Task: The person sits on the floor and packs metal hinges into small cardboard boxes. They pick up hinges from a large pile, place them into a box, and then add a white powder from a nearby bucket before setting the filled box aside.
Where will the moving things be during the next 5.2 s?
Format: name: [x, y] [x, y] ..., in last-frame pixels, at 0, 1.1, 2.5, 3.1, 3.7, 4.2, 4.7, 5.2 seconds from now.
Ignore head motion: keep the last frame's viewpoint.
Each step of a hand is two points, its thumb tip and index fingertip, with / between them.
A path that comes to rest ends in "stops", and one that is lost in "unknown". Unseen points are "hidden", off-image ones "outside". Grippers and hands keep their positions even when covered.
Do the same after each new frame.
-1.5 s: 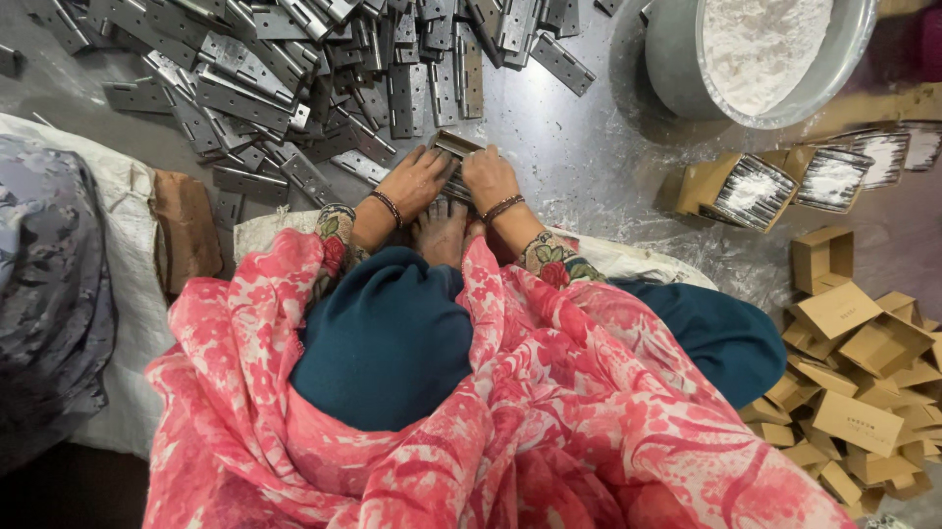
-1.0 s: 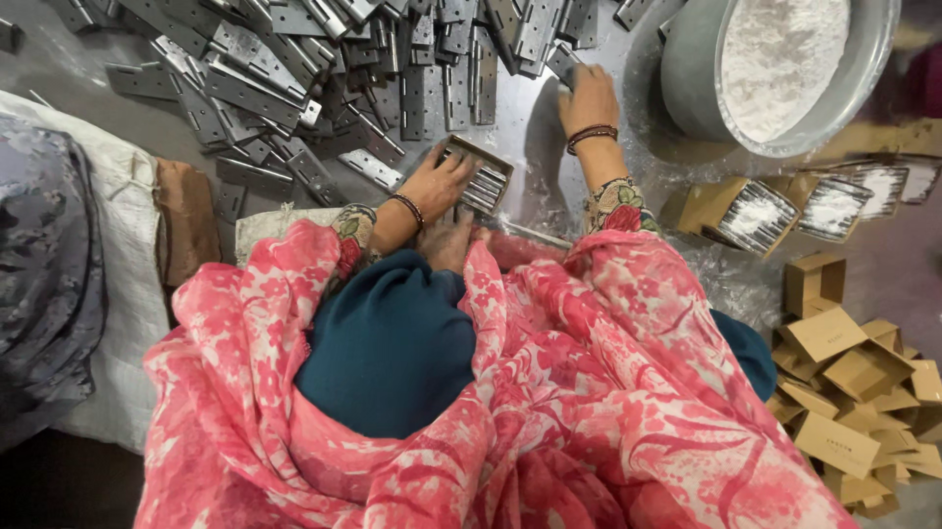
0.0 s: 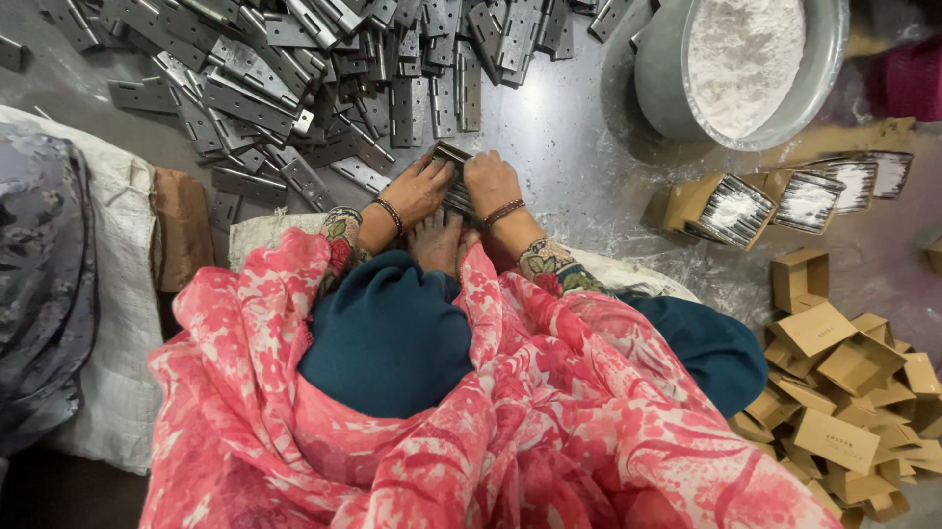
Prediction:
metal hinge: hidden hidden [496, 158] [460, 155] hidden hidden hidden hidden
metal hinge: hidden hidden hidden hidden hidden [542, 91] [561, 159] [548, 142]
metal hinge: hidden hidden hidden hidden hidden [552, 79] [571, 151] [566, 145]
left hand: [437, 197]/[446, 178] [445, 192]/[467, 160] [445, 193]/[466, 166] [443, 158]/[442, 144] [438, 158]/[437, 144] [444, 155]/[442, 143] [444, 158]/[438, 150] [439, 158]/[438, 152]
right hand: [474, 176]/[474, 172] [488, 177]/[503, 161] [518, 180]/[519, 165] [485, 175]/[484, 155] [488, 132]/[494, 117] [535, 144]/[541, 116] [578, 190]/[583, 162] [535, 170]/[566, 148]

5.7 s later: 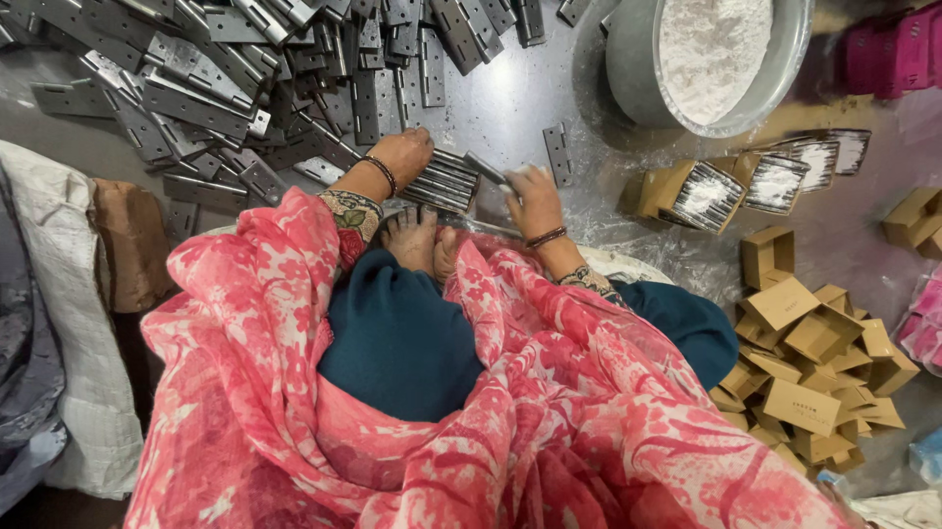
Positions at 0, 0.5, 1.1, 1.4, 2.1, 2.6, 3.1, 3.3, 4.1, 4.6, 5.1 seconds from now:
small cardboard box of hinges: [442, 179] [441, 179] [451, 179] [452, 190] [456, 180] [460, 188] [462, 185] [461, 176] [506, 143] stops
metal hinge: [489, 170] [448, 160] hidden hidden hidden hidden hidden hidden hidden hidden hidden
metal hinge: [558, 154] [558, 154] [558, 154] [558, 154] [580, 151] stops
left hand: [418, 158]/[422, 150] [430, 141]/[423, 143] [427, 171]/[430, 144] [426, 178]/[427, 154] [441, 197]/[419, 153] [441, 190]/[420, 166] [435, 198]/[421, 160] [437, 193]/[423, 154] [397, 175]/[435, 137] [402, 170]/[435, 135] [398, 177]/[434, 141]
right hand: [508, 191]/[509, 176] [479, 184]/[471, 168] [482, 181]/[494, 169] [480, 191]/[489, 172] [559, 164]/[561, 155] [484, 198]/[497, 196] [483, 209]/[500, 191] [481, 201]/[500, 187] [657, 67]/[661, 55] [588, 96]/[590, 80] [538, 167]/[523, 153]

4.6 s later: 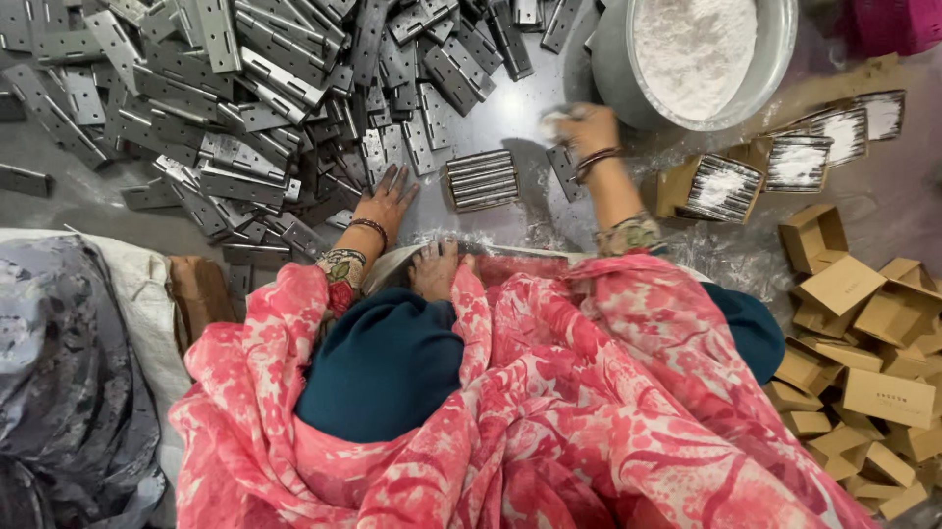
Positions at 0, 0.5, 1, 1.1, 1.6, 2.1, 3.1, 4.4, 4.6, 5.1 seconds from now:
small cardboard box of hinges: [481, 179] [481, 179] [481, 179] [481, 179] [481, 179] [481, 181] [731, 169] [724, 177] stops
small open cardboard box: hidden hidden hidden hidden hidden hidden hidden hidden [615, 156] [437, 156]
metal hinge: [565, 172] [565, 172] [565, 172] [565, 172] [565, 172] [565, 172] [565, 172] [565, 172] [565, 172] [529, 147]
left hand: [389, 223]/[416, 186] [385, 231]/[415, 192] [388, 223]/[417, 190] [386, 221]/[415, 187] [383, 231]/[412, 191] [390, 233]/[422, 189] [403, 224]/[428, 179] [373, 206]/[396, 171] [370, 195]/[382, 176] [307, 94]/[296, 45]
right hand: [551, 125]/[551, 109] [512, 202]/[494, 192] [682, 39]/[691, 6] [668, 39]/outside [656, 88]/[650, 63] [474, 192]/[447, 168] [717, 190]/[741, 135] [838, 307]/[841, 278] [641, 235]/[628, 206] [494, 181]/[495, 148]

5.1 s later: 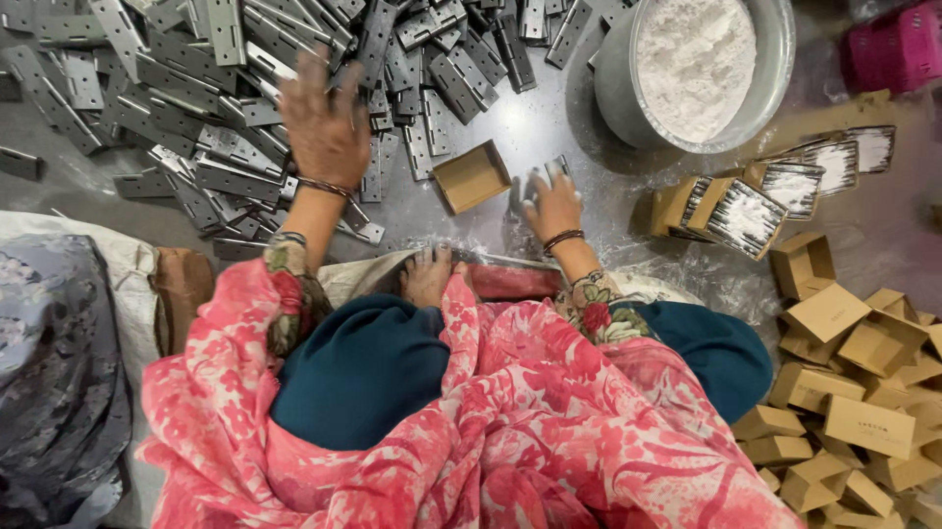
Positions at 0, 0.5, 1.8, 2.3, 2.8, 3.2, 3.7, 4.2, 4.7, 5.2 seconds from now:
small open cardboard box: [471, 176] [471, 176] [534, 223] [479, 192] [435, 185] [453, 184] [476, 225] [481, 225] stops
shiny metal hinge: hidden hidden [621, 228] [621, 228] [621, 228] [621, 228] [591, 219] [586, 228] stops
left hand: [354, 114]/[351, 68] [210, 1]/outside [483, 143]/[484, 114] [451, 231]/[461, 222] [415, 221]/[422, 210] [439, 223]/[441, 215] [456, 258]/[464, 249] [454, 257]/[457, 247] [452, 259]/[463, 240] [461, 253]/[461, 243]
right hand: [525, 207]/[528, 176] [539, 178]/[553, 157] [530, 270]/[523, 258] [515, 239]/[502, 225] [521, 226]/[510, 203] [520, 205]/[498, 178] [557, 234]/[568, 205] [542, 222]/[555, 220] [481, 251]/[482, 250] [541, 192]/[547, 165]

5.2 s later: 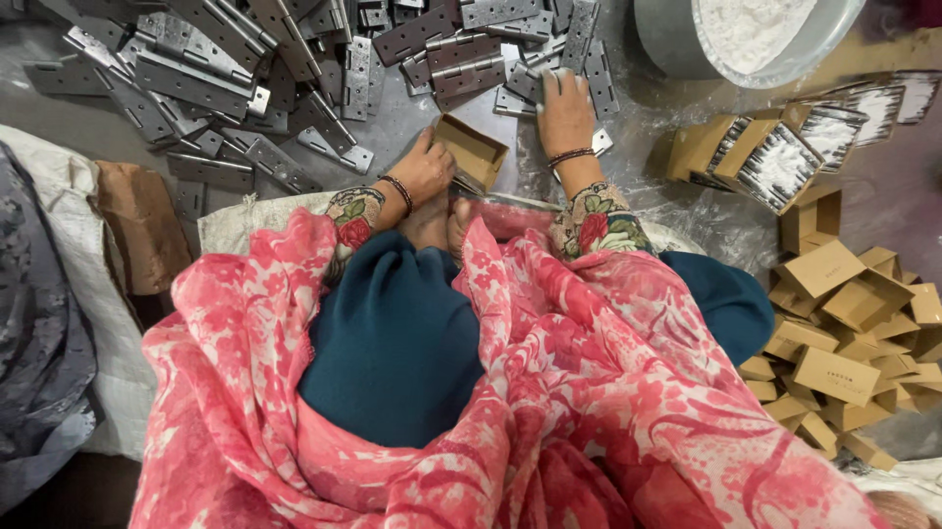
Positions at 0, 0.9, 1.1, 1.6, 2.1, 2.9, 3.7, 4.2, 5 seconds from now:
metal hinge: [523, 104] [523, 104] [519, 106] [529, 122] [537, 128] [460, 144] [459, 148] hidden hidden
left hand: [446, 174]/[446, 163] [443, 175]/[458, 155] [447, 173]/[453, 155] [446, 169]/[448, 159] [440, 166]/[452, 143] [435, 152]/[430, 124] [431, 148]/[433, 130] [433, 157]/[431, 141] [428, 146]/[431, 138]
right hand: [540, 107]/[550, 74] [496, 154]/[489, 149] [529, 133]/[534, 105] [532, 146]/[543, 122] [532, 144]/[547, 139] [464, 161]/[467, 146] [462, 162]/[462, 144] [456, 161]/[456, 139] [454, 164]/[454, 145]

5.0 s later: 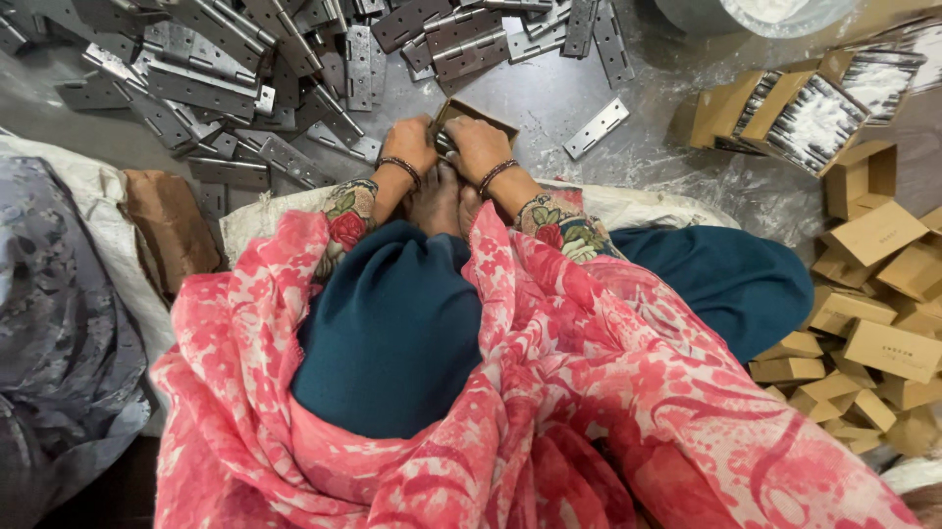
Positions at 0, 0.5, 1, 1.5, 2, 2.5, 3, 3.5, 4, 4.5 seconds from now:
small open cardboard box: [474, 131] [477, 140] [465, 146] [468, 139] [468, 140] [462, 147] [474, 147] [467, 146] stops
shiny metal hinge: [596, 129] [596, 129] [596, 129] [581, 135] [550, 125] [466, 147] hidden hidden hidden hidden
metal hinge: hidden hidden hidden [534, 48] [534, 48] [534, 48] [500, 101] [515, 106] hidden hidden
metal hinge: hidden hidden hidden hidden hidden hidden hidden hidden [527, 76] [565, 103]
left hand: [430, 139]/[432, 130] [443, 147]/[445, 146] [433, 142]/[437, 139] [433, 166]/[439, 150] [432, 165]/[442, 142] [431, 168]/[443, 141] [436, 171]/[446, 153] [432, 169]/[439, 154] [447, 164]/[468, 136] [440, 160]/[455, 137]
right hand: [456, 156]/[455, 136] [481, 162]/[476, 154] [501, 166]/[480, 146] [589, 148]/[590, 121] [559, 125]/[562, 118] [486, 141]/[482, 135] [514, 119]/[513, 93] [526, 131]/[529, 121] [525, 85]/[524, 72] [564, 127]/[583, 86]

